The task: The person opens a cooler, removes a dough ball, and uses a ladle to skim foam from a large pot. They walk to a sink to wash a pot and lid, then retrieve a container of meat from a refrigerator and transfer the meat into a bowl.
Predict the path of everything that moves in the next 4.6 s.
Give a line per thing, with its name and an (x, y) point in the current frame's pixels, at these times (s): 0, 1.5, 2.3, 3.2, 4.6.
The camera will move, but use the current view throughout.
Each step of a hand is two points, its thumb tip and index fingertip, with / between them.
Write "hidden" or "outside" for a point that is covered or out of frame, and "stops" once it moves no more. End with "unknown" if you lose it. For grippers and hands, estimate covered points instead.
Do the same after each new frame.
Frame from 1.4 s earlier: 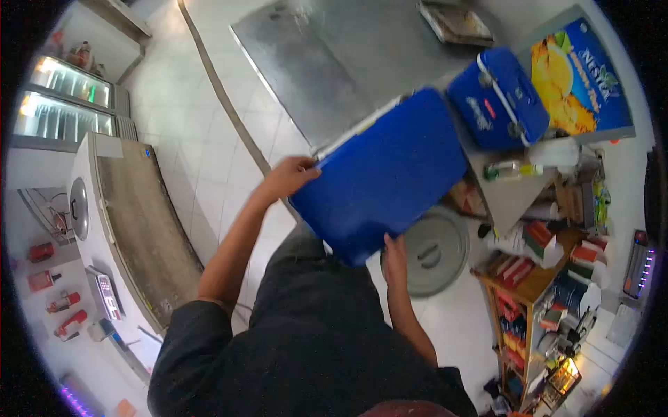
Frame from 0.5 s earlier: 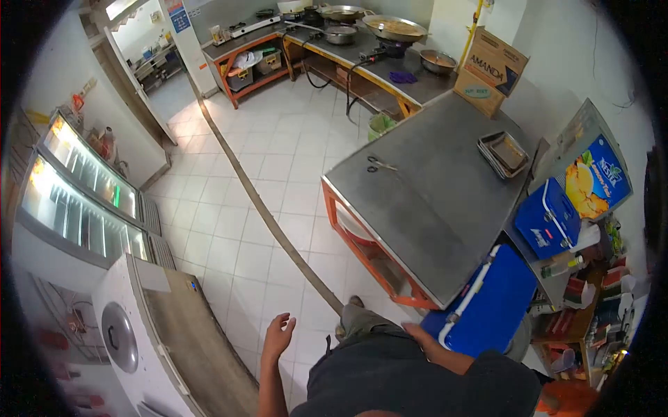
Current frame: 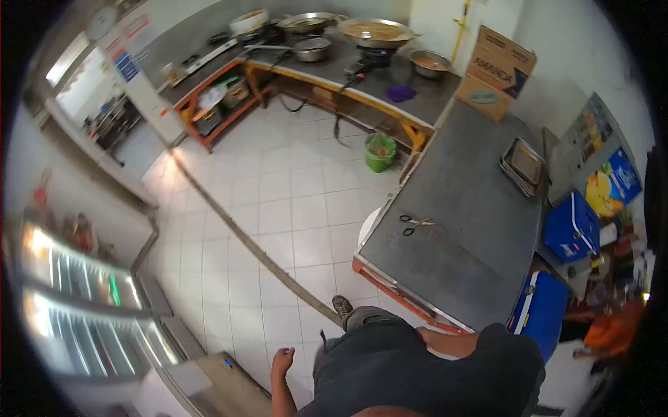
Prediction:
left hand: (292, 348)/(288, 349) (360, 400)/(364, 394) outside unknown
right hand: (403, 338)/(403, 340) (252, 397)/(251, 395) outside unknown

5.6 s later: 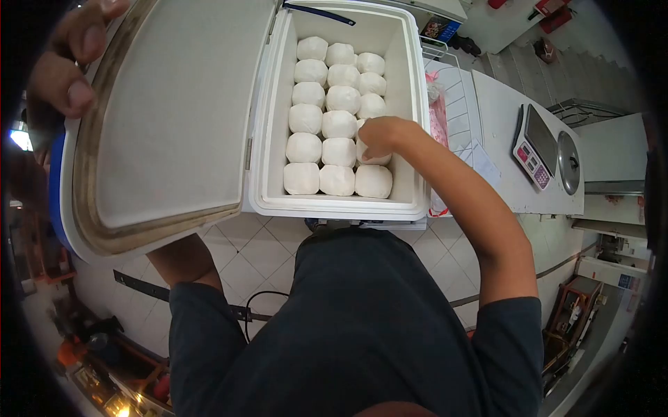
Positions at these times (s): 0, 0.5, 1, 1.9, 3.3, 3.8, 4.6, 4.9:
blue cooler with sticker on lid: (329, 113) (231, 126) (254, 123) (514, 185) hidden hidden hidden hidden
left hand: (130, 142)/(165, 87) (122, 143)/(181, 107) (101, 160)/(182, 129) (508, 197)/(493, 185) (512, 381)/(512, 383) (555, 358)/(545, 363) (569, 335)/(567, 333) (562, 311)/(560, 308)
right hand: (367, 159)/(369, 143) (374, 168)/(365, 145) (373, 164)/(365, 144) (504, 207)/(502, 200) (519, 397)/(519, 388) (546, 361)/(552, 362) (550, 352)/(547, 352) (559, 358)/(558, 359)

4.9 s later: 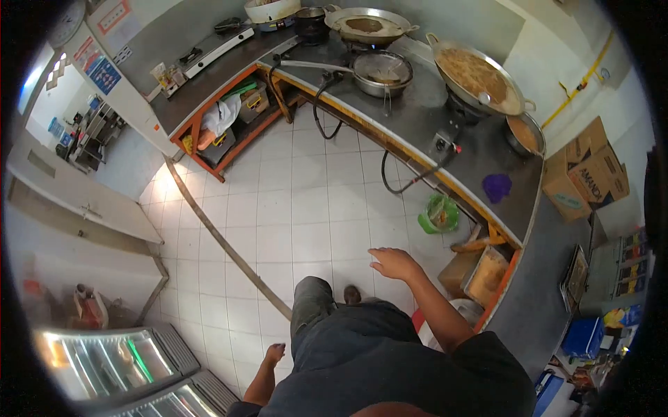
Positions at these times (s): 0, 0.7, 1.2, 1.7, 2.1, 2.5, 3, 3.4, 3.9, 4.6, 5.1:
small mesh skimmer ladle: (384, 77) (374, 64) (381, 1) (353, 9) (335, 3) outside outside (366, 23) (373, 41) (370, 0) (349, 9)
left hand: (284, 343)/(286, 345) (269, 101)/(272, 107) (307, 63)/(312, 71) (286, 56)/(290, 64) (284, 39)/(287, 47) (287, 41)/(292, 48) (292, 43)/(298, 48) (297, 49)/(294, 58) (301, 46)/(299, 57) (291, 46)/(291, 55) (279, 43)/(280, 50)
right hand: (373, 265)/(372, 252) (384, 105)/(390, 94) (393, 26)/(393, 18) (358, 24)/(360, 24) (341, 14)/(345, 16) (342, 12)/(348, 13) (344, 16)/(351, 18) (341, 58)/(355, 51) (353, 78)/(366, 67) (357, 33)/(365, 23) (357, 21)/(360, 20)

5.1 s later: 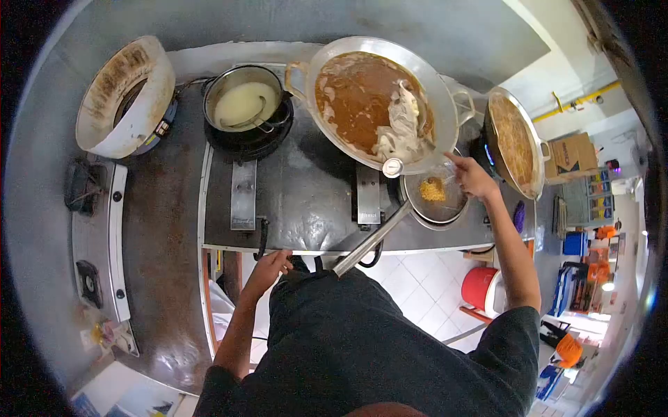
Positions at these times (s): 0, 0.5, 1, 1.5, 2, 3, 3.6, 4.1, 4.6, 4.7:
small mesh skimmer ladle: (415, 125) (349, 101) (398, 74) (407, 89) (351, 90) (439, 111) (378, 116) (344, 73) (484, 159) (488, 178)
left hand: (284, 252)/(291, 257) (285, 263)/(292, 265) (289, 263)/(296, 264) (295, 256)/(301, 259) (298, 251)/(299, 255) (299, 240)/(301, 245) (288, 248)/(297, 252) (307, 248)/(312, 250) (354, 254)/(353, 257) (359, 255)/(359, 258)
right hand: (455, 172)/(444, 154) (414, 156)/(401, 143) (451, 142)/(443, 122) (442, 143)/(433, 126) (392, 137)/(381, 121) (468, 172)/(462, 160) (421, 163)/(406, 145) (410, 143)/(399, 126) (482, 256)/(493, 238) (469, 271)/(481, 253)

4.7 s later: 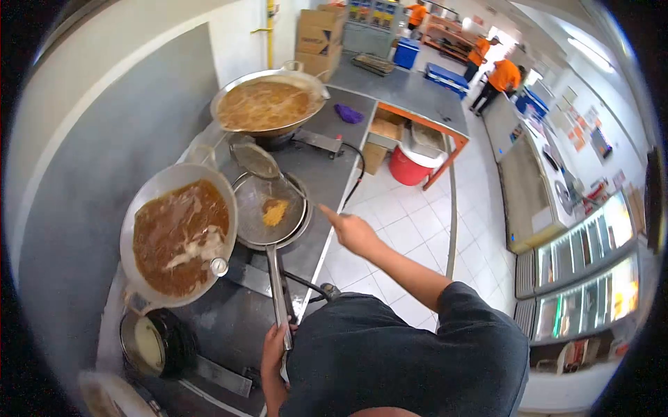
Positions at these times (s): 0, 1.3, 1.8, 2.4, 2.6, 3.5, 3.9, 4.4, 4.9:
small mesh skimmer ladle: (264, 167) (193, 243) (169, 270) (219, 187) (259, 176) (290, 212) (290, 212) hidden hidden
left hand: (284, 323)/(291, 320) (265, 370)/(272, 363) (262, 373)/(268, 366) (279, 365)/(285, 361) (289, 347)/(294, 345) (336, 280)/(334, 277) (457, 212)/(453, 211) (505, 209)/(504, 212) (530, 309)/(528, 311)
right hand: (336, 227)/(323, 208) (238, 219)/(228, 221) (213, 256)/(205, 259) (293, 213)/(281, 204) (324, 220)/(313, 209) (454, 264)/(454, 260) (485, 289)/(483, 292) (468, 312)/(462, 309) (477, 352)/(472, 345)

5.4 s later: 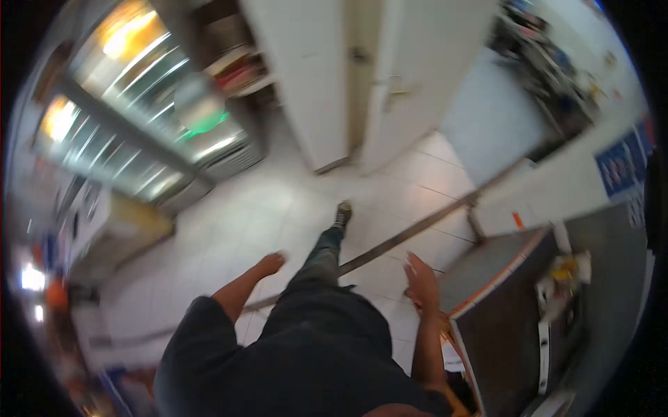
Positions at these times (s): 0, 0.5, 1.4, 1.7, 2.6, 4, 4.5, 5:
metal pot with burnt interior: hidden hidden (573, 83) (573, 83) (573, 83) (583, 67) (568, 51) (553, 49)
round metal pot lid: hidden hidden hidden hidden (578, 75) (574, 93) stops
left hand: (285, 267)/(285, 261) (407, 147)/(405, 149) (477, 90)/(474, 95) (510, 79)/(507, 82) (559, 66)/(558, 67) (578, 64)/(579, 64) (563, 46)/(562, 44) (549, 45)/(547, 43)
right hand: (406, 266)/(409, 254) (438, 258)/(439, 266) (537, 100)/(536, 101) (534, 145)/(532, 149) (578, 82)/(578, 82) (573, 92)/(576, 97) (584, 77)/(583, 77) (584, 94)/(583, 94)

